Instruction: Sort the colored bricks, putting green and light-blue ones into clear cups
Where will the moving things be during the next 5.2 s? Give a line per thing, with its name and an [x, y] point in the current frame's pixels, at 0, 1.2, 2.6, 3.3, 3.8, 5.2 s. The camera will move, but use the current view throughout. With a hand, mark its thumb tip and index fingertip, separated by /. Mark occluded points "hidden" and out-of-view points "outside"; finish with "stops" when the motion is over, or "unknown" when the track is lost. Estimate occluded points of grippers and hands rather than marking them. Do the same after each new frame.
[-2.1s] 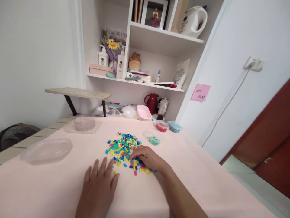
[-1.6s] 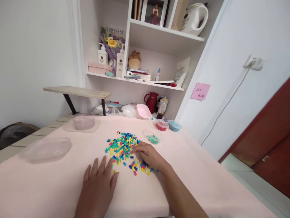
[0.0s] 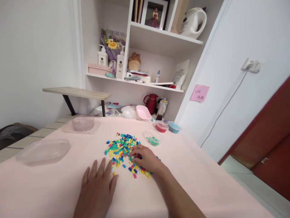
right hand: [133, 161]/[130, 158] [136, 157]/[132, 157] [131, 159]/[130, 159] [135, 157]/[131, 156] [133, 156]/[131, 156] [134, 153]/[126, 153]

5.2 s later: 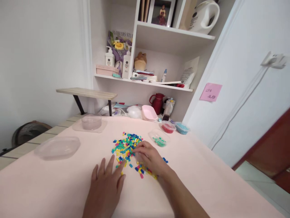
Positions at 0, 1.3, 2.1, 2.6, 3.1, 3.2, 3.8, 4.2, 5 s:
left hand: [119, 177]/[123, 163] [118, 181]/[121, 167] [114, 134]/[115, 135] [112, 138]/[114, 140] [111, 137]/[114, 139] [112, 138]/[115, 140] [116, 141]/[117, 146] [115, 140]/[116, 146] [114, 139]/[116, 143]
right hand: [141, 153]/[133, 152] [140, 158]/[134, 159] [138, 157]/[135, 160] [137, 163]/[133, 162] [140, 161]/[133, 155] [140, 159]/[134, 155] [135, 166]/[133, 162] [138, 157]/[135, 155] [141, 153]/[138, 150]

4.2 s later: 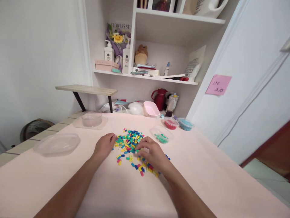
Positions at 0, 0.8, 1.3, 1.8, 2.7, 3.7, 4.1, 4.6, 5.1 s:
small bunch of green bricks: hidden [150, 148] [163, 135] [164, 135] hidden hidden hidden hidden hidden
green brick: hidden [127, 158] [127, 158] [127, 158] [127, 158] [141, 141] [168, 126] hidden hidden
left hand: [115, 137]/[116, 143] [114, 136]/[116, 140] [113, 133]/[115, 136] [112, 131]/[113, 133] [112, 133]/[116, 134] [113, 131]/[116, 133] [107, 129]/[109, 129] stops
right hand: [138, 154]/[135, 151] [141, 149]/[138, 146] [155, 137]/[153, 137] [170, 125]/[165, 124] [134, 160]/[135, 162] [140, 142]/[140, 146] [169, 125]/[168, 128] [166, 126]/[166, 129] [169, 125]/[165, 127]

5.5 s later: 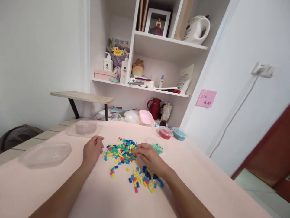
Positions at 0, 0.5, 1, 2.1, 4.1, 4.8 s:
right hand: [139, 154]/[132, 155] [141, 157]/[133, 156] [142, 158]/[134, 157] [143, 159]/[138, 161] [165, 135]/[162, 134] [162, 147]/[158, 149]

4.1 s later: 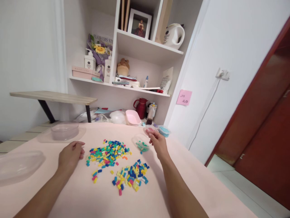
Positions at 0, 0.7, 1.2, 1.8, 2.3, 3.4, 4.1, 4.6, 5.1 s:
left hand: [81, 145]/[84, 145] [84, 146]/[86, 146] [84, 146]/[87, 146] [86, 145]/[89, 145] [86, 145]/[89, 145] [86, 144]/[89, 145] [86, 144]/[89, 145] [86, 135]/[89, 137] [84, 143]/[88, 140]
right hand: [149, 134]/[146, 133] [147, 145]/[143, 148] [147, 144]/[144, 147] [147, 139]/[146, 139] [144, 135]/[143, 137] [124, 156]/[119, 160] [122, 158]/[119, 157] [115, 165]/[112, 161] [113, 162]/[110, 161]

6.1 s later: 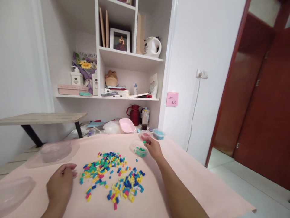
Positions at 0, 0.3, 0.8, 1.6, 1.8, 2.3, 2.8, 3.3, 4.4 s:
green brick: [106, 187] [106, 187] [106, 187] [106, 184] [106, 184] [105, 183] [137, 145] hidden hidden
right hand: [145, 144]/[143, 141] [146, 145]/[143, 141] [146, 145]/[143, 141] [112, 171]/[104, 172] [99, 192]/[96, 190] [106, 185]/[104, 186] [137, 144]/[137, 146] [142, 142]/[138, 140] [129, 164]/[122, 162]

